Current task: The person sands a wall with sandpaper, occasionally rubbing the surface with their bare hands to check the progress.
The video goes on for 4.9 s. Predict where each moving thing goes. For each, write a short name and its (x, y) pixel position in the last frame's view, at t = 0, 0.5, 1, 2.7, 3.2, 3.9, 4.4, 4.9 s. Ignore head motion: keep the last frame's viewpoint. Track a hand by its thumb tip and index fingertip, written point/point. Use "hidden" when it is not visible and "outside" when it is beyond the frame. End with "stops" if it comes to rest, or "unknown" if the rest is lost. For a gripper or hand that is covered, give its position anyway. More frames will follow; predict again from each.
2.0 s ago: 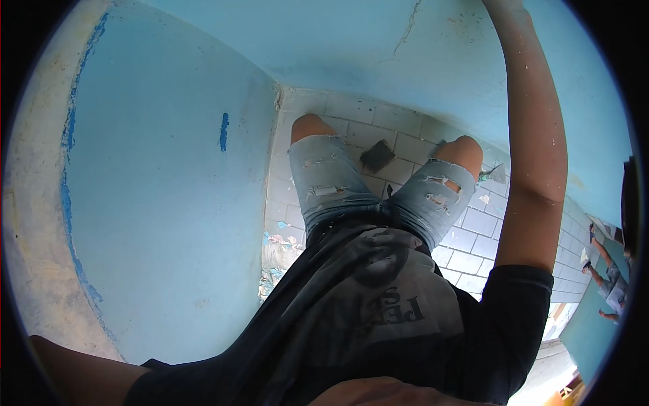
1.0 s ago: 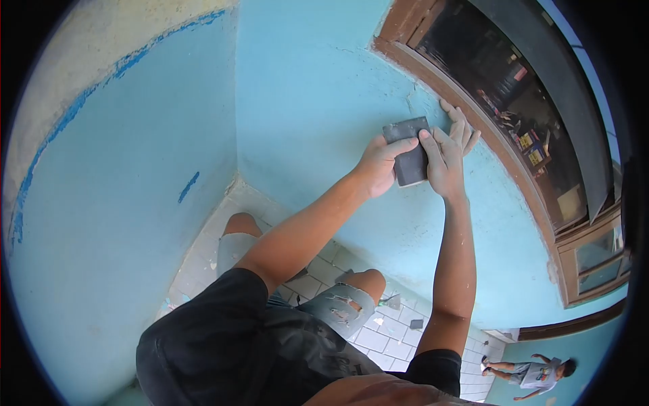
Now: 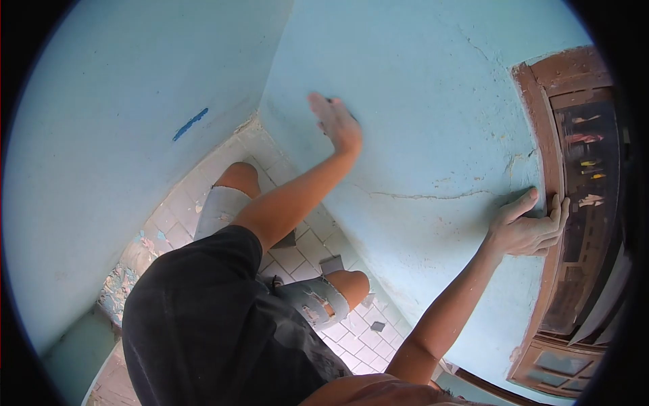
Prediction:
dark gray folded sandpaper: (331, 104) (354, 105) (421, 188) hidden (464, 199) (372, 114) (310, 73) (298, 95)
left hand: (338, 98)/(314, 95) (358, 104)/(339, 91) (407, 141)/(435, 139) unknown
right hand: (535, 187)/(553, 198) (534, 191)/(547, 199) (452, 204)/(486, 183) (513, 199)/(530, 203) (477, 208)/(478, 188) (514, 177)/(540, 186) stops

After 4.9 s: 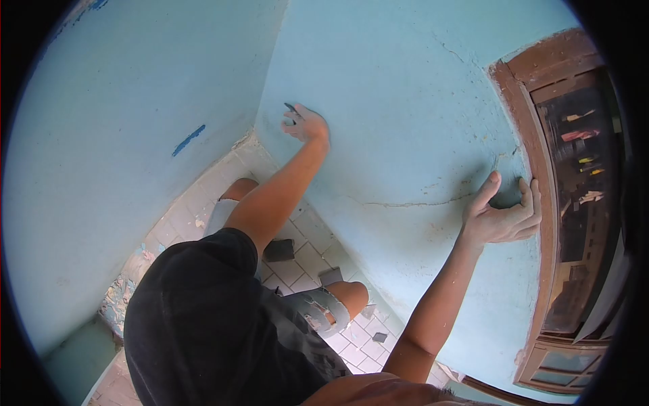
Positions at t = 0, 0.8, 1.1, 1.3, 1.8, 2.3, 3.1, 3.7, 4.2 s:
dark gray folded sandpaper: (292, 111) (285, 118) (293, 115) (304, 120) (307, 147) (287, 143) (318, 171) (294, 152) (291, 149)
left hand: (303, 105)/(290, 116) (292, 117)/(280, 125) (300, 115)/(288, 116) (310, 122)/(300, 125) (314, 150)/(303, 141) (290, 141)/(280, 137) (324, 173)/(309, 166) (302, 155)/(292, 153) (291, 146)/(285, 147)
right hand: (497, 169)/(523, 182) (496, 168)/(520, 183) (495, 166)/(522, 181) (498, 167)/(523, 183) (493, 169)/(523, 187) (492, 168)/(524, 185) (406, 199)/(432, 181) (402, 219)/(415, 207) (377, 192)/(394, 182)

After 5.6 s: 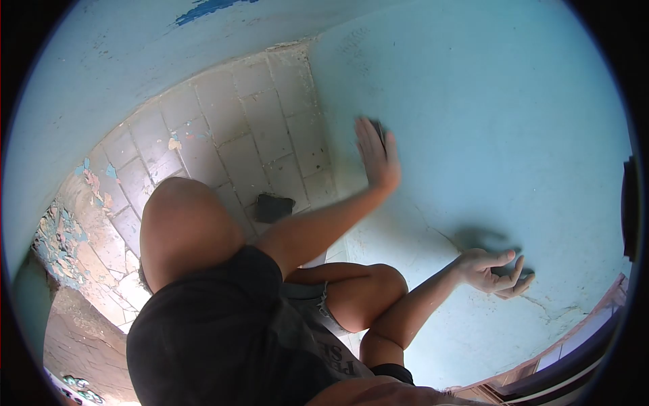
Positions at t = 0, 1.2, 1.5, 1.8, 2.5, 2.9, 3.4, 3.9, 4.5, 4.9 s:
dark gray folded sandpaper: (374, 133) (354, 105) (395, 134) (402, 181) (346, 137) (349, 141) (364, 158) (384, 170) (357, 141) (363, 154)
left hand: (392, 136)/(362, 120) (369, 105)/(341, 92) (423, 153)/(389, 117) (422, 185)/(386, 164) (355, 127)/(336, 135) (372, 136)/(342, 131) (379, 146)/(350, 146) (409, 170)/(373, 159) (381, 137)/(345, 128) (388, 150)/(352, 141)
right hand: (516, 253)/(518, 255) (505, 223)/(510, 228) (506, 223)/(511, 226) (503, 222)/(513, 226) (495, 215)/(506, 218) (484, 212)/(496, 212) (486, 211)/(495, 211) stops

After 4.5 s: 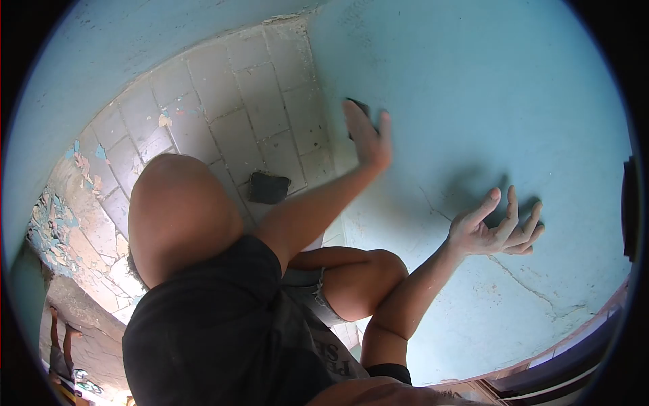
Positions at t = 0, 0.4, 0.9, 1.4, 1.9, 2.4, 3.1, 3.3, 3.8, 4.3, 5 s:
dark gray folded sandpaper: (358, 116) (363, 130) (357, 131) (341, 108) (364, 138) (382, 141) (389, 173) (382, 114) (378, 97) (383, 151) (383, 85)
left hand: (383, 112)/(345, 102) (391, 126)/(352, 116) (380, 120)/(344, 117) (362, 94)/(335, 102) (388, 130)/(354, 126) (412, 133)/(369, 125) (420, 199)/(385, 161) (420, 126)/(376, 97) (414, 113)/(376, 82) (408, 179)/(384, 139) (422, 105)/(378, 70)
right hand: (500, 188)/(508, 189) (501, 190)/(506, 190) (493, 190)/(501, 190) (497, 201)/(500, 196) (493, 203)/(498, 199) (498, 192)/(500, 191) (504, 189)/(509, 188) (506, 198)/(506, 191) (500, 199)/(502, 192) (504, 198)/(507, 192) (509, 209)/(507, 197)

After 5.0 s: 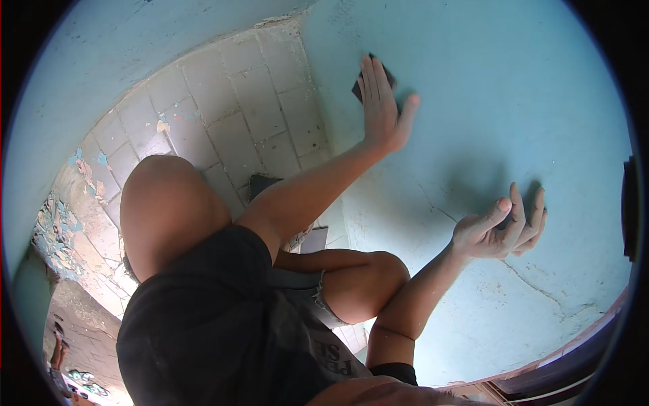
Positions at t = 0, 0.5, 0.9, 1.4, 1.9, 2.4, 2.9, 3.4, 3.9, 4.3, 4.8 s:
dark gray folded sandpaper: (374, 80) (389, 132) (375, 116) (381, 154) (391, 160) (382, 96) (377, 132) (385, 163) (377, 151) (376, 137) (359, 133)
left hand: (416, 98)/(369, 65) (427, 165)/(395, 119) (412, 133)/(372, 99) (409, 178)/(379, 137) (420, 196)/(395, 148) (418, 129)/(379, 94) (410, 155)/(373, 119) (414, 185)/(382, 143) (409, 166)/(375, 131) (413, 159)/(373, 122) (390, 132)/(353, 122)
right hand: (510, 202)/(508, 190) (511, 191)/(509, 182) (514, 200)/(514, 184) (504, 195)/(507, 184) (509, 207)/(512, 187) (510, 226)/(511, 199) (511, 241)/(519, 213) (502, 238)/(515, 212) (509, 238)/(518, 211) (508, 248)/(513, 203) (505, 249)/(511, 198)

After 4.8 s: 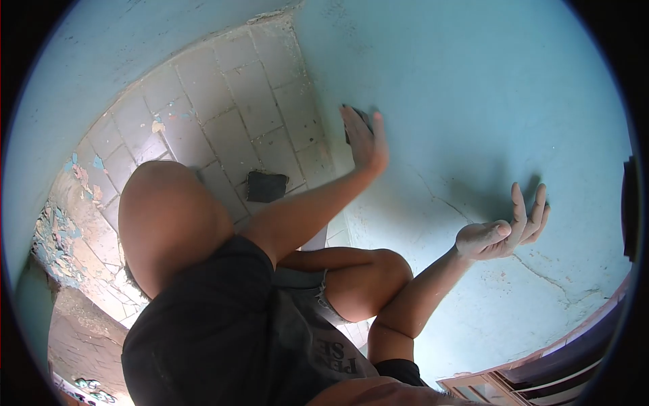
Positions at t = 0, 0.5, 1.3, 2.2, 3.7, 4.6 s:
dark gray folded sandpaper: (357, 125) (372, 142) (355, 137) hidden (418, 187) (380, 104)
left hand: (388, 123)/(350, 115) (403, 145)/(365, 127) (375, 131)/(346, 125) unknown
right hand: (510, 235)/(514, 185) (513, 241)/(513, 195) (527, 264)/(530, 232) (526, 264)/(530, 227) (531, 273)/(541, 233) (534, 251)/(538, 214)

